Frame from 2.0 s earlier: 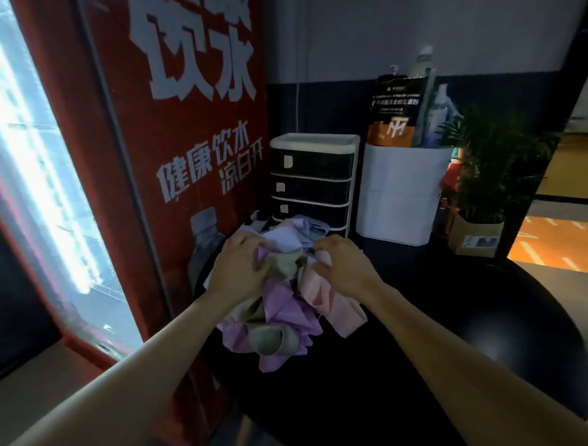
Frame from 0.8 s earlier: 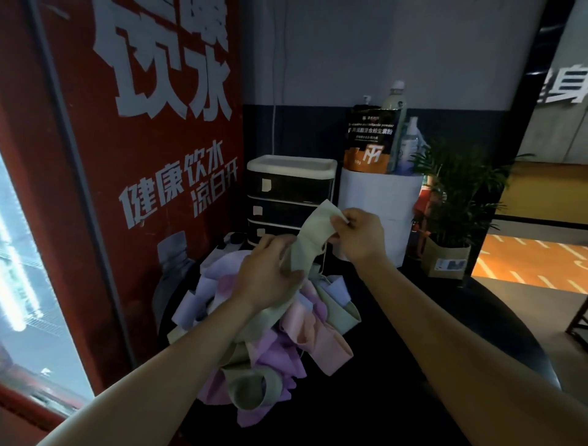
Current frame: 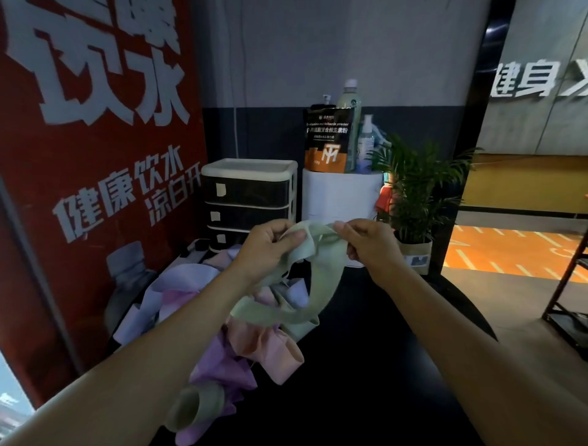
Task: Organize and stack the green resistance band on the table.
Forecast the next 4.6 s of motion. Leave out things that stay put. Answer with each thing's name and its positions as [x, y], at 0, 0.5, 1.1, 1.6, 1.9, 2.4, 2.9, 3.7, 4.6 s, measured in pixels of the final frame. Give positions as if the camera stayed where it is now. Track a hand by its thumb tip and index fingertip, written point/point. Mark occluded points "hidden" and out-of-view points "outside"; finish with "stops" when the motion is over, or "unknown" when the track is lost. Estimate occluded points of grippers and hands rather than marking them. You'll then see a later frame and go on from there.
green resistance band: [322, 271] [319, 277] [339, 241] [343, 275] [351, 293] [388, 312] [389, 313] [406, 307] [406, 307]
left hand: [303, 232]/[306, 238] [325, 218]/[331, 223] [275, 262]/[273, 268] [297, 279]/[293, 298] [318, 281]/[307, 288] [398, 261]/[396, 262] [409, 281]/[404, 274] [357, 290]/[349, 290] [372, 313]/[369, 301]
right hand: [335, 221]/[337, 239] [325, 214]/[327, 219] [398, 202]/[388, 210] [424, 238]/[414, 244] [417, 234]/[408, 244] [412, 231]/[411, 244] [415, 241]/[408, 239] [483, 302]/[481, 303] [438, 320]/[436, 315]

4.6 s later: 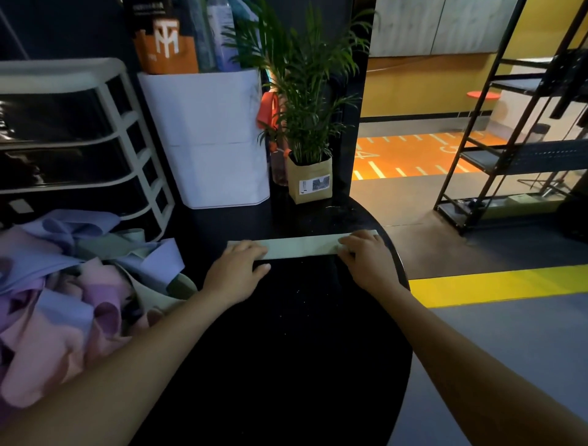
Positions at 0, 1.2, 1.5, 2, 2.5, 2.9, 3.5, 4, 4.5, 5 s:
green resistance band: [302, 246] [290, 278] stops
green resistance band: outside outside outside outside outside [10, 287] [72, 262] [89, 222] [109, 225] [147, 201]
pile of purple and pink resistance bands: [73, 299] [73, 299] [36, 348] outside stops
left hand: [268, 259]/[266, 244] [37, 300]/[54, 279] outside outside outside outside [16, 214]/[30, 191] outside [14, 47]/[25, 47] [149, 201]/[141, 182]
right hand: [341, 248]/[339, 243] [126, 298]/[125, 279] outside outside outside [66, 193]/[46, 200] [108, 172]/[81, 172] [105, 132]/[98, 122] [46, 55]/[64, 45] [132, 75]/[135, 77]

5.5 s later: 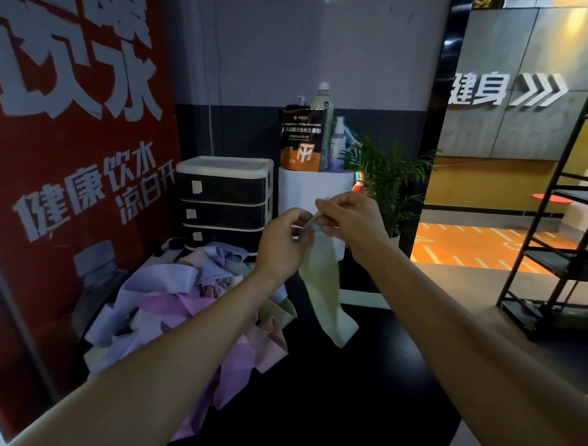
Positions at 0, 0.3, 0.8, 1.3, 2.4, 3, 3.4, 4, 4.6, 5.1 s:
green resistance band: [323, 280] [311, 270] [330, 260] [342, 280] [421, 282] [396, 284] [389, 284] [392, 282] [389, 282] [376, 292]
left hand: [314, 224]/[316, 224] [316, 219]/[322, 221] [332, 279]/[317, 263] [291, 297]/[288, 297] [373, 311]/[374, 297] [321, 280]/[318, 276] [323, 284]/[315, 278] [319, 295]/[317, 281] [318, 296]/[319, 287] [273, 287]/[279, 276]
right hand: [316, 200]/[322, 207] [325, 197]/[334, 184] [354, 204]/[353, 206] [408, 229]/[405, 231] [444, 239]/[445, 243] [442, 280]/[440, 284] [433, 292]/[433, 300] [389, 302]/[393, 287] [389, 303]/[385, 300] [305, 306]/[307, 298]

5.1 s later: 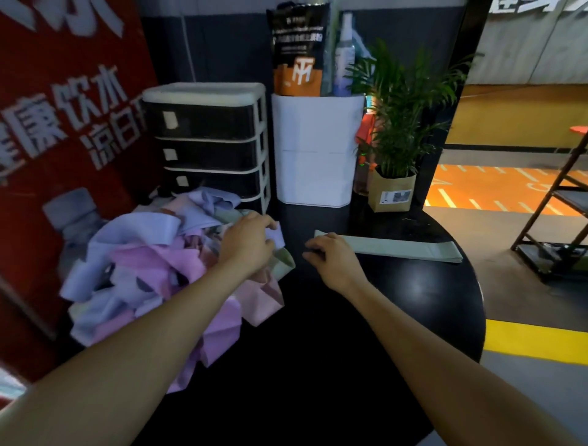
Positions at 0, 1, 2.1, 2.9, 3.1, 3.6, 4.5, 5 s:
green resistance band: [280, 263] [244, 168] [239, 195] [293, 182] [303, 182] [337, 214] [311, 272] [331, 239]
lavender resistance band: [274, 237] [263, 219] [259, 245] [299, 246] [292, 247] [257, 230] [273, 266] [273, 266]
left hand: [267, 236]/[273, 224] [248, 205]/[235, 190] [232, 188]/[240, 193] [276, 193]/[268, 207] [276, 189]/[263, 203] [205, 171]/[217, 177] [279, 244]/[272, 226] [371, 207]/[343, 172]
right hand: [304, 256]/[306, 247] [272, 144]/[271, 140] [274, 174]/[278, 187] [296, 202]/[296, 197] [302, 198]/[308, 203] [367, 194]/[360, 194] [345, 210]/[341, 208] [373, 163]/[364, 156]

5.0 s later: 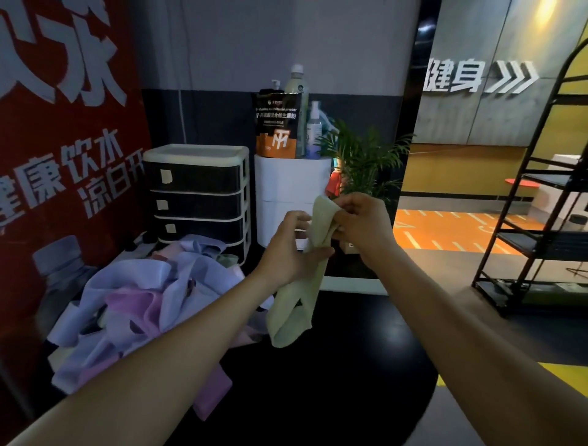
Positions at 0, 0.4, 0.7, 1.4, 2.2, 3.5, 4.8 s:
green resistance band: [305, 276] [332, 262] [322, 267] [312, 269] [301, 265] [347, 286] [362, 284]
left hand: [336, 250]/[314, 222] [322, 223]/[312, 201] [328, 224]/[324, 202] [302, 212]/[305, 225] [244, 210]/[252, 215] [292, 272]/[288, 269] [267, 265]/[267, 250]
right hand: [337, 215]/[329, 210] [344, 224]/[343, 218] [328, 219]/[319, 221] [303, 231]/[317, 230] [350, 308]/[351, 307] [412, 284]/[414, 275] [291, 280]/[291, 258]

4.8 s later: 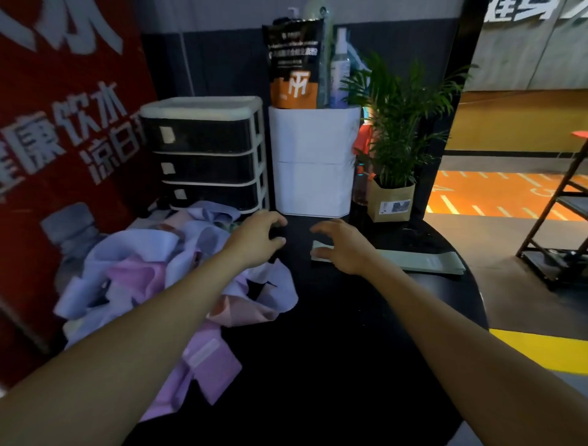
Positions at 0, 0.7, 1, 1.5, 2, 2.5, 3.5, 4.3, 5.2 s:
green resistance band: hidden hidden hidden hidden [119, 279] [119, 251] [119, 176] [179, 152] [215, 186]
pile of purple and pink resistance bands: [165, 294] [199, 288] [202, 294] [206, 293] [198, 287] [192, 304] [165, 304] [169, 310] [169, 310]
left hand: [283, 236]/[284, 219] [125, 291]/[136, 273] [82, 326]/[88, 303] [79, 306]/[65, 278] [109, 224]/[114, 230] [142, 251]/[158, 243] [130, 157]/[133, 166] [156, 73]/[155, 94] [235, 151]/[237, 126]
right hand: [311, 253]/[311, 228] [174, 289]/[174, 258] [135, 300]/[131, 261] [148, 268]/[141, 267] [197, 193]/[194, 192] [148, 244]/[159, 217] [189, 242]/[200, 223] [208, 126]/[204, 126] [240, 127]/[239, 136]

